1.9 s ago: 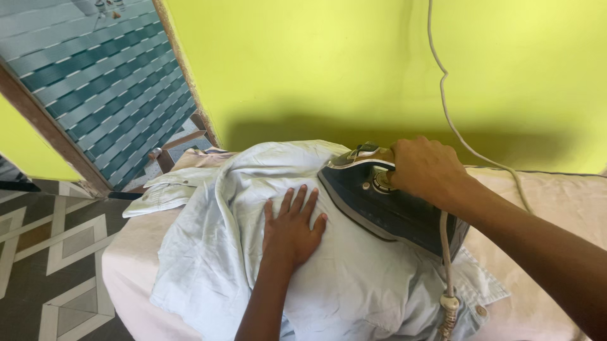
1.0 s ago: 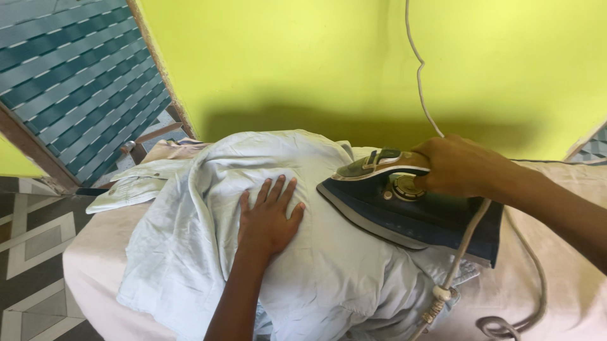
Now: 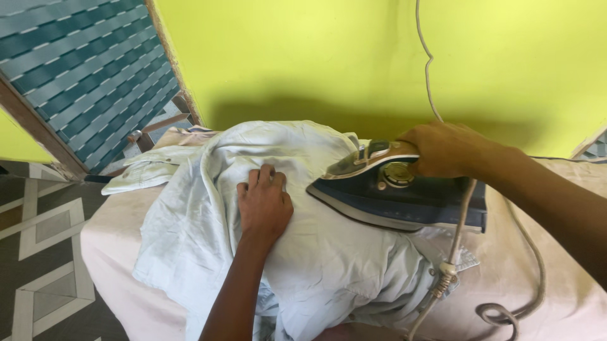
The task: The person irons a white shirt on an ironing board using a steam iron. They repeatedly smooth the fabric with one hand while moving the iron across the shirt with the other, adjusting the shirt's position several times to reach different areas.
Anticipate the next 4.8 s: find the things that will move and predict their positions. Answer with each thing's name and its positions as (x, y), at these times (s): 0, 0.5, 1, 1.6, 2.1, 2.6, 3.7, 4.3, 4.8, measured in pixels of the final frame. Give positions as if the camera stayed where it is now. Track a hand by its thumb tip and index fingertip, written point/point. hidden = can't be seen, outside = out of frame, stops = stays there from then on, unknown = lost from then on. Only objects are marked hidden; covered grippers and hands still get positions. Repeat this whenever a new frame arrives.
dark blue steam iron: (401, 191) (380, 189) (380, 195) (369, 197) (389, 192) (404, 190) (370, 186) (377, 178) (408, 187)
left hand: (282, 195)/(282, 181) (272, 197)/(275, 181) (265, 202)/(276, 182) (264, 202)/(274, 181) (261, 203)/(277, 182) (280, 194)/(279, 177) (279, 197)/(275, 173) (275, 198)/(271, 173) (270, 200)/(264, 171)
right hand: (412, 171)/(403, 156) (390, 166)/(380, 155) (396, 169)/(380, 158) (376, 173)/(369, 162) (400, 167)/(392, 157) (409, 171)/(405, 155) (384, 162)/(376, 145) (387, 158)/(384, 144) (419, 166)/(418, 154)

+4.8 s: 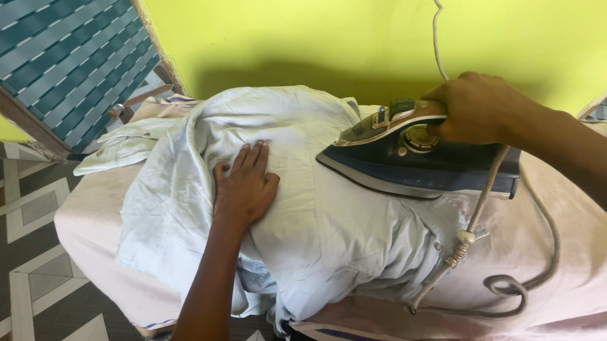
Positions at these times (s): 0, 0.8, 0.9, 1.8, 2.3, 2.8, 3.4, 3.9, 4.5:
dark blue steam iron: (420, 156) (385, 156) (397, 158) (399, 147) (397, 152) (387, 153) (379, 143) (386, 144) (333, 151)
white shirt: (286, 202) (286, 202) (286, 202) (286, 202) (286, 202) (286, 202) (286, 202) (264, 196) (247, 193)
left hand: (269, 176)/(261, 144) (280, 173)/(262, 144) (280, 173)/(261, 144) (269, 169)/(252, 138) (271, 170)/(253, 139) (277, 172)/(259, 142) (278, 172)/(261, 143) (181, 165)/(184, 144) (101, 140)/(129, 128)
right hand: (433, 132)/(431, 119) (396, 133)/(394, 115) (410, 135)/(403, 119) (410, 123)/(409, 108) (412, 125)/(403, 111) (400, 128)/(392, 112) (394, 114)/(391, 103) (396, 118)/(392, 109) (334, 125)/(338, 117)

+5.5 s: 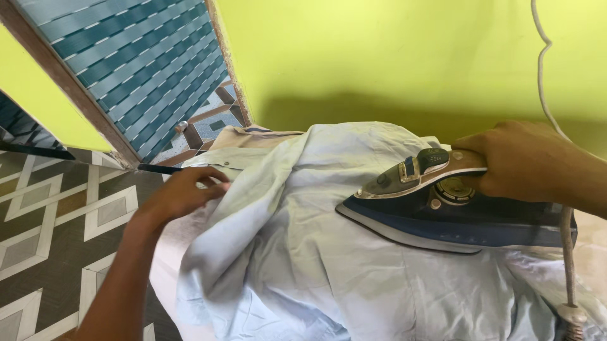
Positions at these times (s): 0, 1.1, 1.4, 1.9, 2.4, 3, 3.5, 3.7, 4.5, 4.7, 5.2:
dark blue steam iron: (453, 208) (455, 213) (457, 220) (460, 220) (468, 223) (466, 219) (449, 219) (448, 219) (417, 211) (388, 209) (429, 218)
white shirt: (346, 242) (340, 243) (336, 245) (342, 246) (344, 244) (341, 235) (320, 221) (325, 222) (321, 241) (325, 253) (336, 276)
left hand: (224, 190)/(224, 184) (204, 149)/(191, 134) (225, 164)/(218, 148) (215, 165)/(186, 145) (166, 166)/(158, 166) (293, 159)/(283, 153) (306, 126)/(296, 127) (284, 120)/(280, 117) (213, 170)/(207, 159) (214, 188)/(212, 169) (222, 212)/(215, 186)
right hand: (475, 177)/(466, 171) (470, 185)/(465, 166) (471, 192)/(462, 176) (464, 191)/(457, 164) (484, 194)/(467, 165) (481, 190)/(473, 165) (471, 192)/(461, 180) (464, 194)/(460, 178) (445, 183)/(437, 169) (407, 179)/(399, 163) (454, 189)/(440, 173)

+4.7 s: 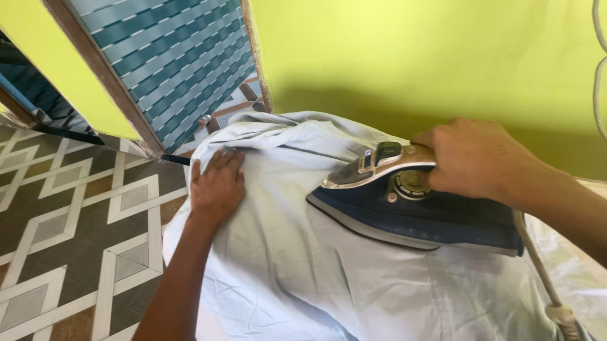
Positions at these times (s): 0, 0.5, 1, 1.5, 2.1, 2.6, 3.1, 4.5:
dark blue steam iron: (413, 204) (453, 215) (408, 213) (381, 209) (439, 222) (334, 204) (391, 216) (393, 217)
white shirt: (346, 242) (356, 263) stops
left hand: (241, 173)/(241, 155) (248, 195)/(243, 171) (248, 192)/(244, 168) (243, 192)/(247, 171) (247, 202)/(245, 177) (238, 204)/(240, 175) (234, 206)/(238, 177) (234, 205)/(233, 170)
right hand: (435, 175)/(427, 159) (482, 188)/(468, 172) (428, 189)/(419, 171) (397, 183)/(390, 163) (468, 195)/(457, 177) (347, 176)/(339, 159) (410, 191)/(400, 175) (412, 186)/(404, 172)

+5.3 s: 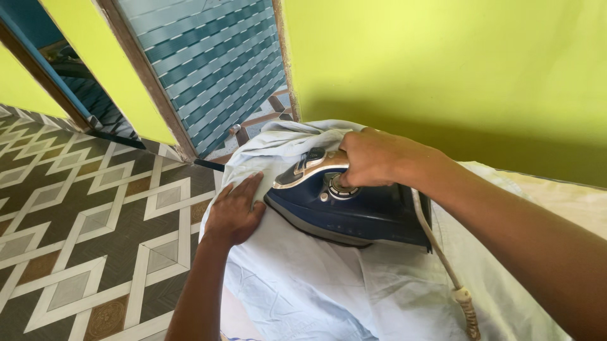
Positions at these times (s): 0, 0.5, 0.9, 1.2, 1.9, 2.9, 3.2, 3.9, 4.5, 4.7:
dark blue steam iron: (345, 203) (399, 216) (346, 201) (370, 207) (353, 201) (390, 202) (338, 192) (369, 224) (333, 199) (350, 206)
left hand: (260, 202)/(258, 173) (258, 201)/(257, 172) (258, 201)/(256, 172) (258, 203)/(258, 173) (257, 201)/(256, 172) (257, 200)/(256, 171) (261, 200)/(258, 171) (254, 200)/(252, 171) (242, 196)/(238, 167) (240, 194)/(234, 170)
right hand: (343, 184)/(353, 168) (396, 196)/(403, 181) (344, 182)/(353, 160) (368, 189)/(377, 169) (353, 178)/(362, 163) (387, 183)/(397, 168) (335, 174)/(346, 155) (368, 203)/(378, 188) (332, 181)/(340, 162) (348, 187)/(354, 169)

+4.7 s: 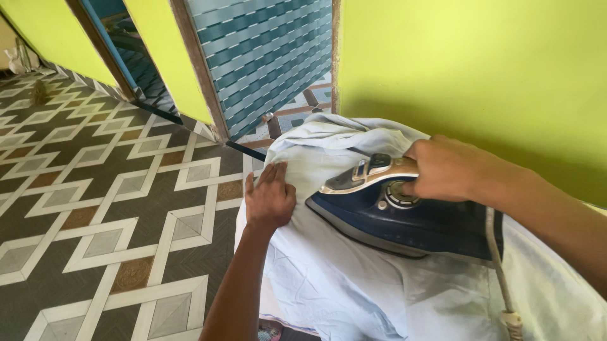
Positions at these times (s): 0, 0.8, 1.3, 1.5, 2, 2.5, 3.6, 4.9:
dark blue steam iron: (402, 211) (401, 195) (391, 187) (404, 213) (402, 194) (432, 197) (423, 206) (494, 230)
left hand: (285, 185)/(281, 161) (331, 235)/(307, 213) (334, 242)/(305, 214) (334, 242)/(297, 213) (332, 241)/(294, 211) (334, 241)/(296, 212) (340, 243)/(302, 210) (392, 253)/(370, 219)
right hand: (404, 193)/(410, 176) (401, 177)/(419, 162) (393, 170)/(418, 159) (407, 194)/(411, 175) (400, 175)/(415, 160) (433, 179)/(452, 162) (425, 185)/(444, 171) (499, 210)/(533, 206)

